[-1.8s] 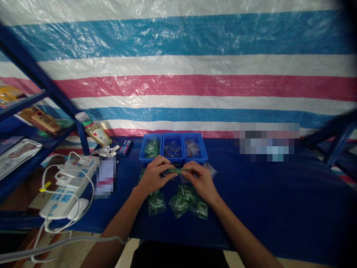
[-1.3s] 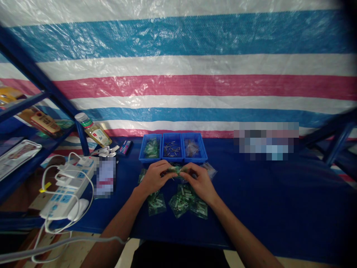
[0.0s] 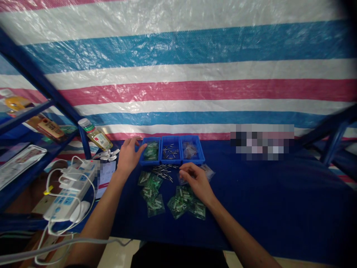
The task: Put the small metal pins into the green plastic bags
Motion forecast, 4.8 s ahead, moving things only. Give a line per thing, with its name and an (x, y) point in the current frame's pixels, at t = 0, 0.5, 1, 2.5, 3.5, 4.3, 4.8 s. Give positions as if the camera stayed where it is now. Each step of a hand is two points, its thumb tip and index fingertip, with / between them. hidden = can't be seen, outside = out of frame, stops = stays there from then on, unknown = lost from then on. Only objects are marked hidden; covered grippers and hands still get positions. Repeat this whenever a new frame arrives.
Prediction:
small clear bag of green parts: (144, 178) (144, 178) (141, 179) (172, 169) stops
left hand: (147, 146)/(143, 141) (142, 186)/(144, 179) (136, 180)/(138, 178) (170, 173)/(172, 171) (166, 170)/(172, 169) (168, 172)/(172, 169) (170, 173)/(170, 164)
right hand: (180, 172)/(180, 171) (178, 173)/(178, 176) (179, 174)/(178, 176) (179, 173)/(178, 167) (182, 169)/(181, 169) (180, 171)/(184, 164) (180, 173)/(180, 173)

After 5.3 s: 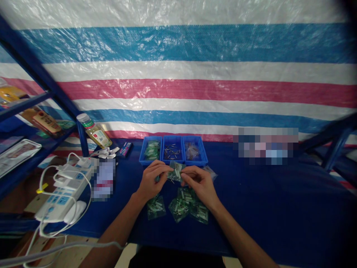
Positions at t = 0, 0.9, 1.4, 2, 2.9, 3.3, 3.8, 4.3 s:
small clear bag of green parts: (176, 172) (176, 177) (177, 178) (177, 175) (178, 171) (178, 171) (152, 151) (153, 149)
left hand: (168, 173)/(174, 171) (176, 181)/(173, 183) (177, 182)/(174, 185) (173, 175)/(172, 170) (174, 177)/(171, 174) (173, 176)/(172, 174) (146, 156)/(150, 152) (152, 158)/(155, 156)
right hand: (182, 175)/(182, 172) (178, 180)/(180, 180) (177, 180)/(182, 186) (181, 175)/(183, 170) (182, 176)/(184, 165) (183, 173)/(184, 167) (184, 172)/(184, 166) (177, 179)/(178, 181)

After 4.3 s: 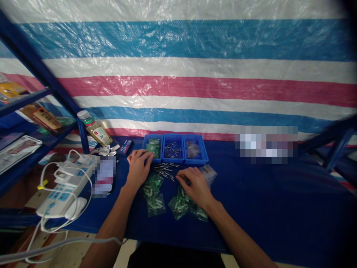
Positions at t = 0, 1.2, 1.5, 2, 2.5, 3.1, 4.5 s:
left hand: (153, 156)/(155, 154) (155, 158)/(154, 156) (158, 160)/(160, 156) (175, 177)/(176, 176) (174, 178)/(176, 178) stops

